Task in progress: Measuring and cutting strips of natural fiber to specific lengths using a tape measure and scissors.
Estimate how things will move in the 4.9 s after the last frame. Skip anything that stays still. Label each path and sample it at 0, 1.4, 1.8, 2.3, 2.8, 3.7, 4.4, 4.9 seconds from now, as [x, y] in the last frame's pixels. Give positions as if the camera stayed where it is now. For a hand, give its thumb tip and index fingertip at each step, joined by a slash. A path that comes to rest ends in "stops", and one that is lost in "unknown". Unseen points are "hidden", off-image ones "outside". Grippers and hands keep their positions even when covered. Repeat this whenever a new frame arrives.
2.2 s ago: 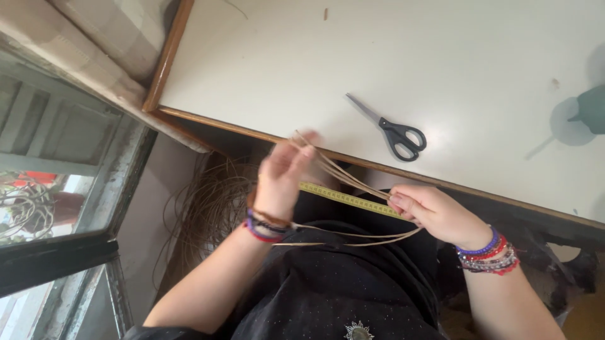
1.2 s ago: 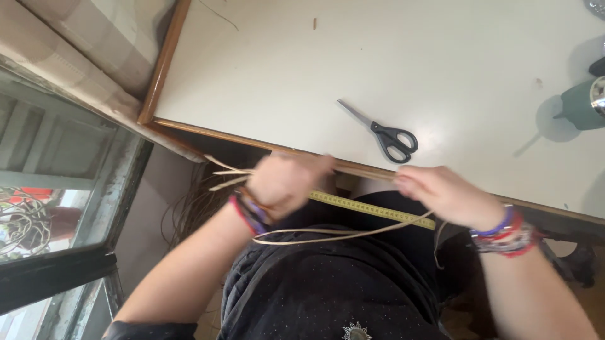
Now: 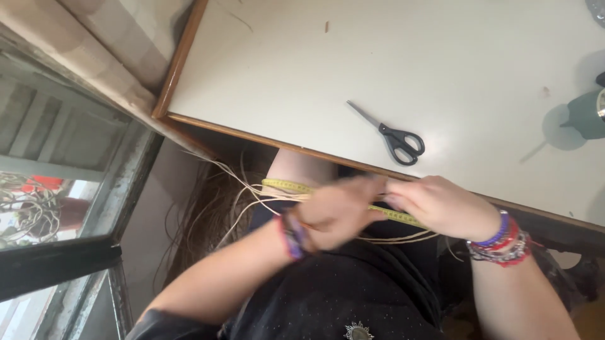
bundle of tan fiber strips: [378, 195] [362, 198] [345, 174] [350, 169] [351, 175] [360, 190] stops
left hand: [382, 213]/[374, 179] [368, 213]/[364, 177] [300, 182]/[294, 183] [284, 172]/[294, 169] [319, 177]/[315, 187] [342, 187]/[348, 185] [339, 182]/[338, 197] [362, 207]/[360, 173]
right hand: [393, 200]/[407, 208] [372, 201]/[386, 205] [409, 188]/[407, 195] [437, 177]/[435, 191] [420, 184]/[416, 189] [388, 187]/[381, 190] [366, 186]/[366, 194] [361, 191]/[358, 195]

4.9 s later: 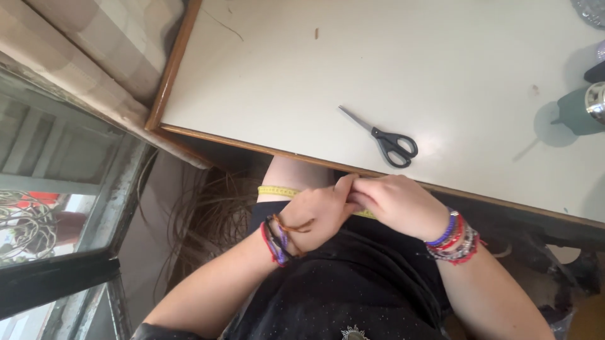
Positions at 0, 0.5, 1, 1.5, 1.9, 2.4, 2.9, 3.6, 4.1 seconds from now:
black-handled scissors: [379, 135] [379, 135] [377, 137] [385, 134] [370, 164] [371, 182] [363, 175] [360, 170] [398, 124]
bundle of tan fiber strips: [352, 194] [360, 198] [345, 183] [334, 177] [303, 151] [324, 159] [340, 171] stops
left hand: [357, 210]/[355, 176] [359, 206]/[355, 196] [343, 188]/[343, 202] [327, 183]/[329, 197] [301, 159]/[310, 172] [322, 167]/[329, 180] [337, 177]/[342, 190] [333, 172]/[334, 194] [335, 172]/[337, 193]
right hand: [355, 195]/[353, 199] [377, 193]/[372, 203] [400, 156]/[394, 134] [401, 156]/[402, 134] [375, 196]/[369, 175] [371, 209]/[368, 212] [363, 197]/[353, 203] [354, 192]/[367, 202] [406, 141]/[409, 125]

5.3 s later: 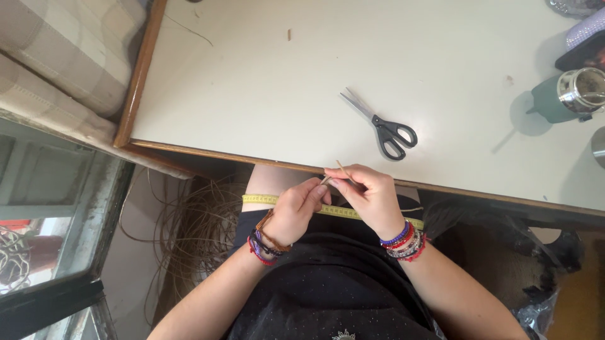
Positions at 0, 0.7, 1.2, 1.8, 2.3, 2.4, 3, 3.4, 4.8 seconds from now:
bundle of tan fiber strips: [326, 180] [325, 178] [320, 166] [329, 167] [329, 168] [331, 168] [340, 194] [340, 206] [344, 194]
left hand: [326, 185]/[331, 200] [322, 183]/[329, 202] [317, 164]/[336, 163] [328, 168]/[345, 165] [333, 168]/[349, 163] [334, 169]/[350, 164] [346, 185]/[349, 188] [346, 214]/[339, 195] [287, 196]/[281, 193]
right hand: [330, 179]/[326, 172] [343, 176]/[334, 168] [331, 186]/[340, 183] [333, 184]/[326, 189] [334, 186]/[326, 191] [335, 185]/[327, 191] [342, 194]/[341, 212] [343, 209]/[351, 228] [422, 207]/[439, 224]

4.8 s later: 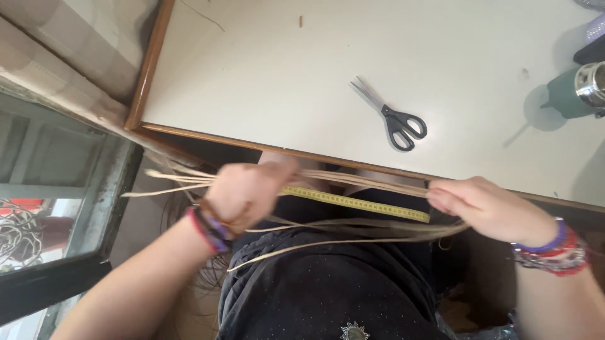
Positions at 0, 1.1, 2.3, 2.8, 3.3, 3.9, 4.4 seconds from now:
bundle of tan fiber strips: [352, 179] [352, 175] [357, 202] [341, 196] [337, 184] [346, 185] [357, 203]
left hand: [295, 179]/[289, 177] [270, 185]/[258, 177] [337, 206]/[334, 205] [313, 212]/[305, 184] [261, 196]/[266, 193] [292, 193]/[295, 194] [368, 214]/[356, 177]
right hand: [431, 195]/[446, 213] [444, 192]/[464, 204] [392, 203]/[412, 210] [395, 203]/[415, 211] [418, 190]/[440, 200] [408, 191]/[423, 201] [364, 199]/[381, 203]

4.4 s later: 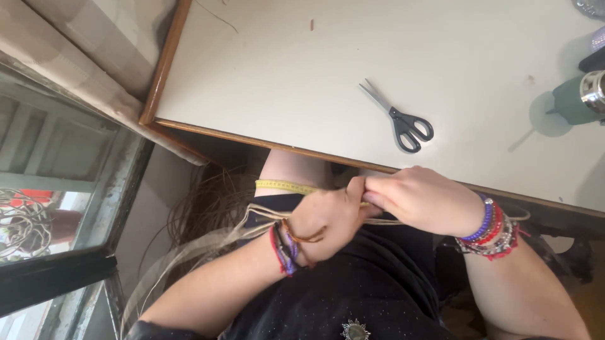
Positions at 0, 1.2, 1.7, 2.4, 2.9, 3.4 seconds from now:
bundle of tan fiber strips: [363, 202] [334, 195] [332, 197] [339, 194] [354, 181] [308, 158]
left hand: [374, 213]/[362, 177] [310, 213]/[306, 193] [293, 203]/[287, 207] [311, 197]/[305, 196] [351, 186]/[343, 199] [308, 162]/[309, 179]
right hand: [370, 198]/[387, 203] [377, 188]/[357, 186] [381, 193]/[375, 200] [386, 192]/[376, 195] [391, 159]/[382, 157] [418, 140]/[413, 117]

